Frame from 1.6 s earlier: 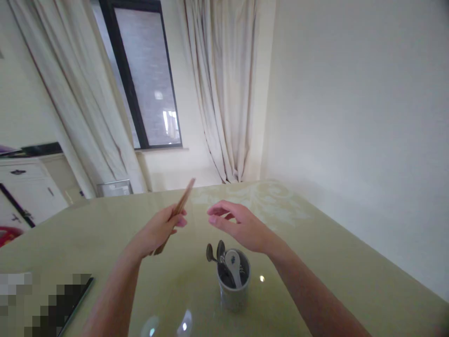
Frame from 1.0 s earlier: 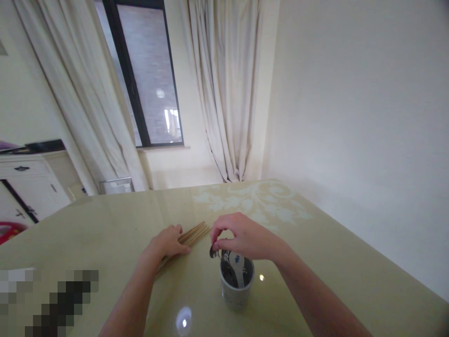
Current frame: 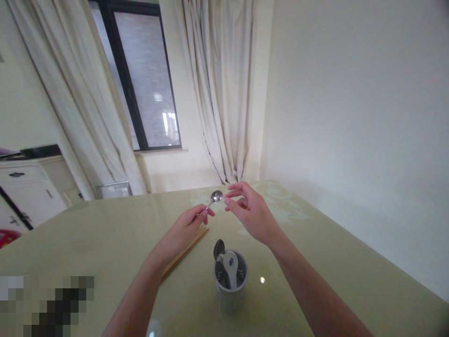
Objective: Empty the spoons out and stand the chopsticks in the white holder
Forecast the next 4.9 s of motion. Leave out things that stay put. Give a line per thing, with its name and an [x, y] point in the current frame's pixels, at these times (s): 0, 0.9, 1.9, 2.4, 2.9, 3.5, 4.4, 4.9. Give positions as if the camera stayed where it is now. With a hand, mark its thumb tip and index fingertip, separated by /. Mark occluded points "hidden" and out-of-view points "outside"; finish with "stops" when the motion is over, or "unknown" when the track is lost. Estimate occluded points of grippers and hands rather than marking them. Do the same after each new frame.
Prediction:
small round metal spoon: [209, 205] [188, 235] [182, 241] stops
large metal spoon: [220, 256] [221, 232] [176, 234] [180, 237] [170, 249] stops
white ceramic spoon: [232, 267] [232, 267] [232, 267] [229, 267] [229, 238] [181, 222] [173, 235] [172, 234]
left hand: [207, 211]/[212, 216] [178, 240]/[184, 241] [175, 232]/[178, 235] [179, 236]/[181, 240] [202, 206]/[207, 206] [182, 226]/[184, 222] [176, 237]/[176, 240] [175, 236]/[174, 241]
right hand: [225, 199]/[228, 192] [231, 201]/[229, 204] [228, 263]/[225, 246] [230, 255]/[228, 254] [240, 218]/[239, 222] [214, 244]/[216, 230] [220, 241]/[219, 235] [264, 244]/[254, 250]

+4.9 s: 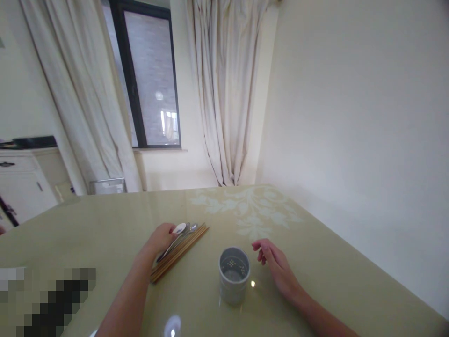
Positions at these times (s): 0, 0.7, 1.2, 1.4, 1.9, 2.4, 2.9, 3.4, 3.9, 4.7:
dark wooden chopstick: hidden hidden hidden [202, 247] [225, 214] [247, 203] [242, 230] [234, 243] stops
left hand: [174, 235]/[173, 239] [183, 228]/[185, 228] [193, 244]/[195, 243] [198, 249]/[200, 247] [230, 214]/[226, 215] [213, 211]/[214, 217] [189, 242]/[191, 241] [187, 245]/[191, 244] [189, 246]/[192, 245] [226, 216]/[220, 218]
right hand: [262, 243]/[252, 249] [257, 243]/[250, 253] [254, 247]/[248, 256] [252, 248]/[247, 259] [251, 214]/[242, 206] [253, 187]/[252, 194] [236, 209]/[241, 216] [230, 218]/[235, 231] [229, 216]/[234, 232] [235, 192]/[231, 204]

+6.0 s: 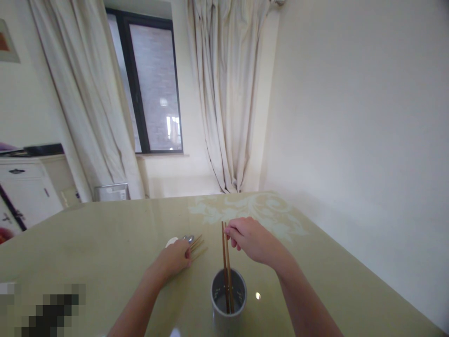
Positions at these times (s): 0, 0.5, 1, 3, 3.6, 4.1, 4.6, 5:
dark wooden chopstick: [225, 267] [225, 267] [225, 267] [225, 267] [225, 267] [221, 256] [223, 258] [224, 258]
wooden chopstick: [229, 266] [226, 264] [226, 264] [226, 264] [226, 264] [223, 257] [225, 258] [226, 258]
wooden chopstick: hidden [197, 239] [223, 248] [239, 244] [230, 241] [225, 254] [230, 252] [228, 257]
white utensil holder: [229, 301] [229, 301] [229, 301] [226, 295] stops
left hand: [185, 262]/[187, 259] [207, 224]/[207, 228] [211, 225]/[211, 238] [238, 315]/[230, 263] [196, 249]/[197, 254] [222, 251]/[226, 251] [225, 257]/[229, 259] [225, 262]/[234, 260]
right hand: [226, 230]/[231, 246] [227, 211]/[225, 224] [237, 201]/[234, 213] [239, 203]/[239, 200] [225, 223]/[228, 228] [221, 232]/[224, 242] [228, 229]/[230, 239] [226, 236]/[230, 247]

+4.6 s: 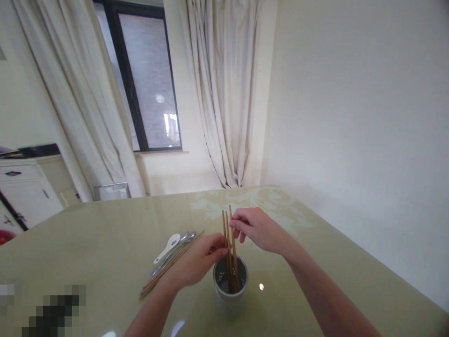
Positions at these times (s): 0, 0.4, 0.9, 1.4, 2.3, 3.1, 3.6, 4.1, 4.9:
wooden chopstick: hidden hidden hidden hidden [224, 242] [236, 247] stops
wooden chopstick: hidden hidden hidden hidden hidden hidden hidden [179, 264] [193, 240]
left hand: [229, 251]/[233, 254] [229, 257]/[238, 255] [186, 243]/[188, 247] [185, 256]/[186, 256] [224, 232]/[223, 236] [178, 257]/[181, 254] [180, 255]/[182, 258] [188, 244]/[185, 250] [203, 220]/[204, 221]
right hand: [230, 223]/[233, 233] [229, 231]/[233, 242] [229, 236]/[235, 248] [230, 236]/[242, 249] [237, 205]/[234, 217] [235, 216]/[235, 231] stops

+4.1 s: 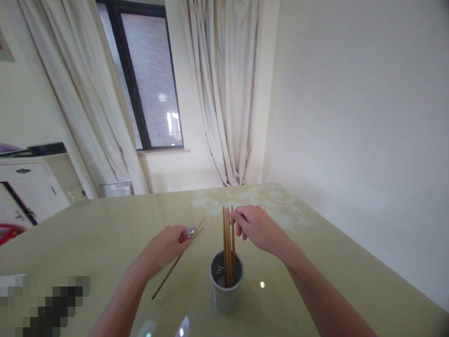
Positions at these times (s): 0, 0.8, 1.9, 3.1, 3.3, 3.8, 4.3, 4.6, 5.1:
wooden chopstick: [179, 258] [191, 236] [210, 244] [230, 230] [244, 233] [238, 246] [234, 248] stops
wooden chopstick: hidden [170, 256] [170, 256] [170, 256] [170, 256] [170, 256] [170, 256] [170, 256] [185, 244]
left hand: [188, 240]/[184, 245] [201, 216]/[202, 218] [218, 226]/[216, 235] [229, 227]/[231, 233] [225, 222]/[218, 218] [237, 238]/[236, 234] [237, 242]/[238, 241] [233, 238]/[236, 236] [179, 245]/[181, 247]
right hand: [232, 214]/[232, 229] [234, 211]/[235, 228] [235, 211]/[238, 230] [247, 194]/[244, 207] [263, 185]/[259, 200] [236, 219]/[239, 225] [232, 219]/[232, 224] [230, 221]/[232, 227] [231, 214]/[242, 226]

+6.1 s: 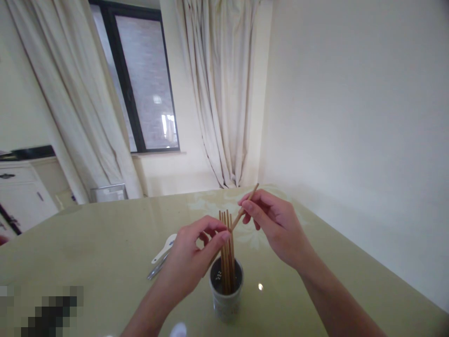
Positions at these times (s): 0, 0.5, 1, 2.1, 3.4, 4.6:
large metal spoon: [161, 264] [161, 264] [161, 264] [161, 264] [167, 244] [226, 248]
wooden chopstick: [230, 231] [239, 243] [236, 250] [233, 249] [234, 250] [234, 253]
left hand: [228, 231]/[226, 235] [240, 243]/[237, 234] [240, 244]/[240, 241] [169, 246]/[170, 249] [169, 244]/[170, 248] [180, 243]/[181, 245]
right hand: [243, 201]/[241, 208] [237, 221]/[236, 224] [234, 229]/[236, 235] [229, 219]/[241, 231] [226, 223]/[238, 234] [231, 228]/[232, 233]

